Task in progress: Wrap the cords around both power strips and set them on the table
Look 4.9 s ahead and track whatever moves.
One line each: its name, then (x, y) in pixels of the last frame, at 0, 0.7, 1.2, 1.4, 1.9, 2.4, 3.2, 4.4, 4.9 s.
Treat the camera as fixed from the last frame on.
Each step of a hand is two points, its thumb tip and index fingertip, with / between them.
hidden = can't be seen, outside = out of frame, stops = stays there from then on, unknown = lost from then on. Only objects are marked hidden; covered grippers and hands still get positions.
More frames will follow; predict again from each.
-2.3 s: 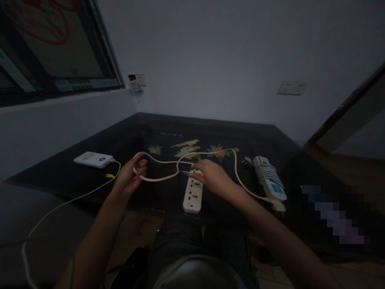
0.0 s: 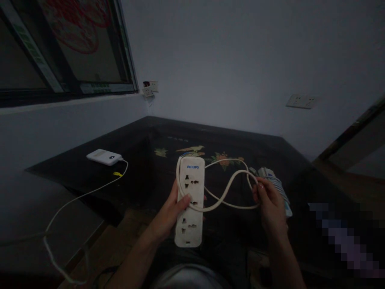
white Philips power strip with cord: (191, 201) (195, 200) (194, 198) (195, 199) (197, 203) (202, 206) (213, 217) (233, 212) (223, 184)
left hand: (191, 196)/(187, 177) (190, 186)/(195, 179) (185, 184)/(192, 179) (188, 185)/(192, 179) (188, 175)/(198, 174) (193, 179)/(200, 177) (199, 192)/(203, 185) (212, 192)/(214, 182) (203, 175)/(200, 167)
right hand: (257, 183)/(254, 178) (214, 209)/(215, 210) (210, 211)/(200, 203) (207, 207)/(200, 201) (208, 212)/(209, 207) (215, 208)/(221, 204) (223, 200)/(227, 198) unknown

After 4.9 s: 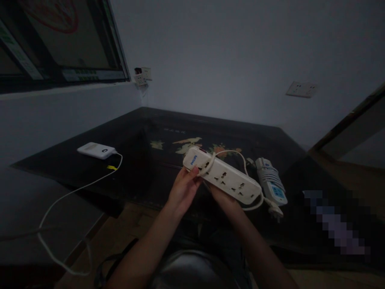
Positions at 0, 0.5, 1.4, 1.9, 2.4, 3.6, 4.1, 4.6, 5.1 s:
white Philips power strip with cord: (221, 174) (220, 170) (194, 154) (188, 159) (200, 176) (211, 198) (217, 199) (211, 168) (201, 162)
left hand: (200, 166)/(198, 158) (202, 169)/(194, 159) (186, 160)/(174, 157) (177, 161)/(167, 154) (184, 172)/(178, 161) (190, 189)/(188, 174) (187, 178)/(190, 172) (187, 168)/(182, 157) (188, 167)/(178, 158)

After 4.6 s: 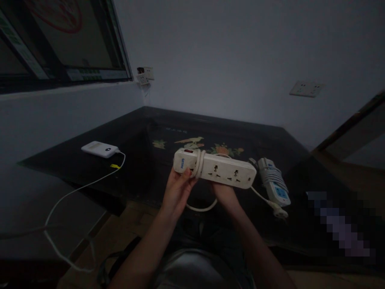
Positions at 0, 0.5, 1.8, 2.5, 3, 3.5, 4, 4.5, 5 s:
white Philips power strip with cord: (214, 168) (204, 162) (192, 163) (214, 211) (207, 176) (200, 164) (208, 175) (199, 170) (194, 168)
left hand: (191, 168)/(186, 157) (191, 167)/(181, 157) (182, 166)/(175, 153) (184, 182)/(188, 177) (180, 171)/(182, 166) (182, 168)/(175, 159) (185, 172)/(182, 162) (185, 175)/(174, 167) (179, 171)/(171, 163)
right hand: (200, 177)/(198, 173) (194, 188)/(190, 180) (272, 175)/(269, 171) (236, 156)/(234, 160) (218, 190)/(214, 191) (196, 190)/(195, 199) (193, 195)/(193, 202) (194, 201)/(194, 203) (208, 200)/(200, 198)

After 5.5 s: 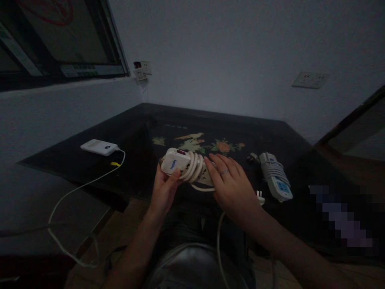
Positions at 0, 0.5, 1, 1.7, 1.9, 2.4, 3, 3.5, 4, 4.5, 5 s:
white Philips power strip with cord: (194, 168) (197, 171) (178, 156) (190, 172) (198, 183) (170, 133) (146, 90) (156, 99) (179, 132) (200, 147) (214, 167)
left hand: (179, 169)/(173, 157) (185, 174)/(177, 162) (165, 162)/(154, 153) (176, 169)/(173, 157) (181, 176)/(180, 162) (164, 142)/(149, 124) (138, 100)/(110, 73) (143, 100)/(130, 79) (152, 120)/(152, 106) (174, 135)/(174, 125) (181, 150)/(182, 140)
right hand: (215, 178)/(205, 161) (219, 184)/(205, 163) (231, 188)/(221, 183) (239, 165)/(232, 167) (238, 153)/(239, 154) (237, 121)/(244, 123) (239, 24)/(233, 44) (236, 62)/(241, 69) (234, 49)/(240, 59) (213, 42)/(217, 54) (232, 57)/(235, 66)

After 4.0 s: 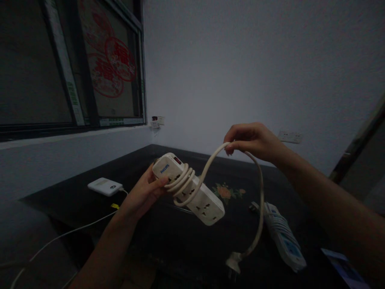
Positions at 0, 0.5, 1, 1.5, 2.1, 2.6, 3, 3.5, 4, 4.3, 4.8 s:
white Philips power strip with cord: (188, 188) (203, 200) (214, 220) (216, 215) (217, 212) (199, 186) (196, 187) (191, 191) (197, 205) (210, 238) (215, 249)
left hand: (169, 176)/(169, 163) (184, 187)/(183, 176) (188, 201)/(188, 190) (177, 199)/(180, 183) (185, 214)/(183, 185) (180, 195)/(174, 179) (180, 195)/(172, 181) (177, 197)/(172, 184) (184, 210)/(179, 195) (188, 228)/(190, 210) (188, 238)/(193, 216)
right hand: (223, 148)/(227, 148) (212, 142)/(214, 143) (223, 145)/(225, 146) (224, 160)/(225, 163) (215, 178)/(216, 186) (209, 197)/(211, 203) (203, 205)/(205, 217) (207, 246)/(199, 236) (223, 262)/(220, 268) (222, 232)/(229, 237) (218, 217)/(223, 225)

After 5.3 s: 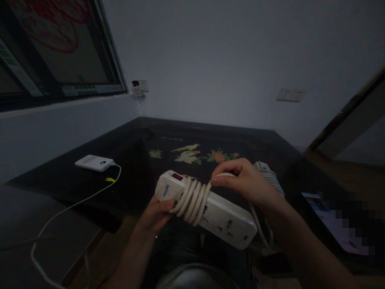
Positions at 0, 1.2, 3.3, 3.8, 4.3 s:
white Philips power strip with cord: (205, 208) (196, 184) (209, 201) (218, 216) (197, 168)
left hand: (174, 200)/(180, 174) (165, 185)/(164, 170) (166, 185)/(176, 169) (180, 200)/(188, 183) (168, 175)/(167, 159)

